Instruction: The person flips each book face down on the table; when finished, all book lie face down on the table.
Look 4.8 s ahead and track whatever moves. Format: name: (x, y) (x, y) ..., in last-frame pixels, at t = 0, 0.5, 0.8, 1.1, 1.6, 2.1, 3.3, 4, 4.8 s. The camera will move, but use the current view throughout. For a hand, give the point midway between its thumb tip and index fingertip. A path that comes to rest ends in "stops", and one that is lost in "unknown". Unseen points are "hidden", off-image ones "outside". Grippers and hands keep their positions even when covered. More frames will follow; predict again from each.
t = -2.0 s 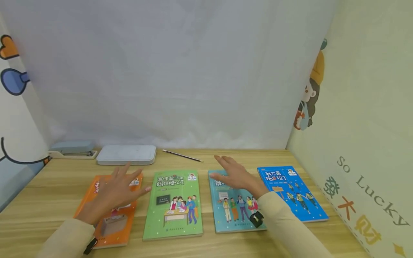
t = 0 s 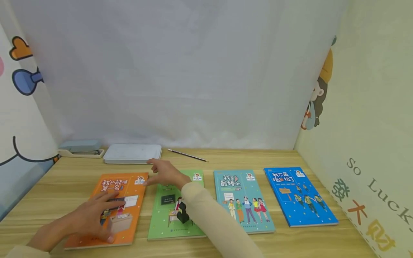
orange book: (110, 206) (110, 206) (110, 206) (110, 206) (110, 206) (111, 206) (110, 203) (110, 195) (113, 177)
left hand: (124, 213) (123, 218) (123, 219) (123, 219) (122, 219) (123, 219) (123, 218) (123, 207) (130, 201)
right hand: (146, 170) (140, 172) (139, 173) (137, 173) (132, 171) (139, 168) (138, 172) (137, 161) (142, 147)

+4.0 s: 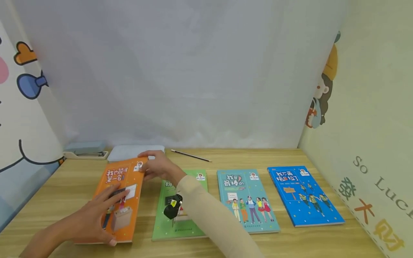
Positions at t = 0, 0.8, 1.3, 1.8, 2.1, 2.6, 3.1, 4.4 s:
orange book: (115, 196) (118, 179) (123, 176) (127, 173) (130, 169) (130, 165) (127, 162) (124, 164)
left hand: (128, 208) (135, 202) (136, 199) (132, 185) (128, 183) (115, 180) (109, 168) (106, 159)
right hand: (140, 162) (145, 149) (150, 148) (151, 150) (151, 150) (149, 146) (154, 137) (151, 145)

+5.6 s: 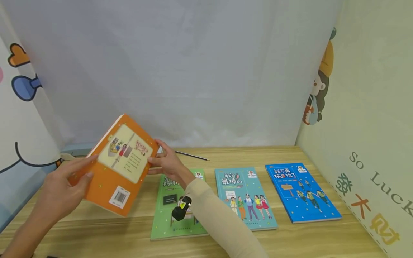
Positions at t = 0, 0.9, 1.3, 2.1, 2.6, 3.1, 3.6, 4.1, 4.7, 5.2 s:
orange book: (117, 165) (114, 182) (113, 190) (109, 200) stops
left hand: (98, 163) (99, 179) (101, 191) (100, 204) (98, 206) (97, 208) (104, 197) (148, 199) (171, 213) (174, 221)
right hand: (151, 148) (152, 156) (149, 163) (144, 173) (143, 173) (144, 173) (159, 159) (181, 154) (196, 154) (194, 161)

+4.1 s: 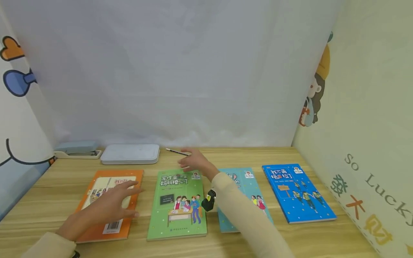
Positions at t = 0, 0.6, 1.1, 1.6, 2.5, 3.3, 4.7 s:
left hand: (145, 199) (168, 213) (172, 221) (174, 221) (174, 221) (173, 221) (173, 215)
right hand: (179, 154) (193, 154) (192, 161) (191, 162) (192, 160) (191, 168) (192, 160)

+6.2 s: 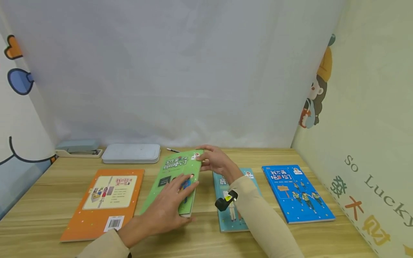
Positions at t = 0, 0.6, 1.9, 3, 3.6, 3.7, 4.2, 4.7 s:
green book: (174, 181) (174, 179) (176, 170) (172, 164) stops
left hand: (196, 196) (182, 187) (173, 169) (161, 153) (158, 151) (158, 151) (161, 151) (161, 156)
right hand: (194, 152) (194, 150) (194, 143) (199, 144) (192, 150) (192, 151) (193, 155) (194, 157)

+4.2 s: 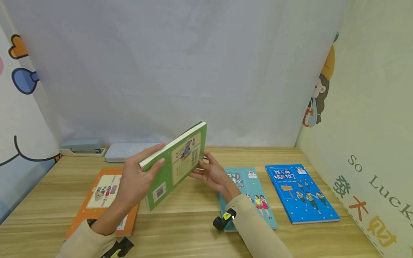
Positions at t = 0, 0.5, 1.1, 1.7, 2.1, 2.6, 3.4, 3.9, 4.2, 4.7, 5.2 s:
green book: (177, 164) (177, 166) (174, 167) (173, 169) (172, 171) (174, 172) (179, 178) (178, 190) (178, 194) (177, 196) (176, 197)
left hand: (165, 150) (166, 156) (164, 161) (163, 164) (159, 163) (158, 163) (160, 176) (161, 190) (162, 195) (162, 199) (161, 200)
right hand: (197, 154) (198, 156) (197, 156) (199, 156) (200, 155) (200, 157) (203, 157) (200, 164) (199, 167) (198, 170) (197, 170)

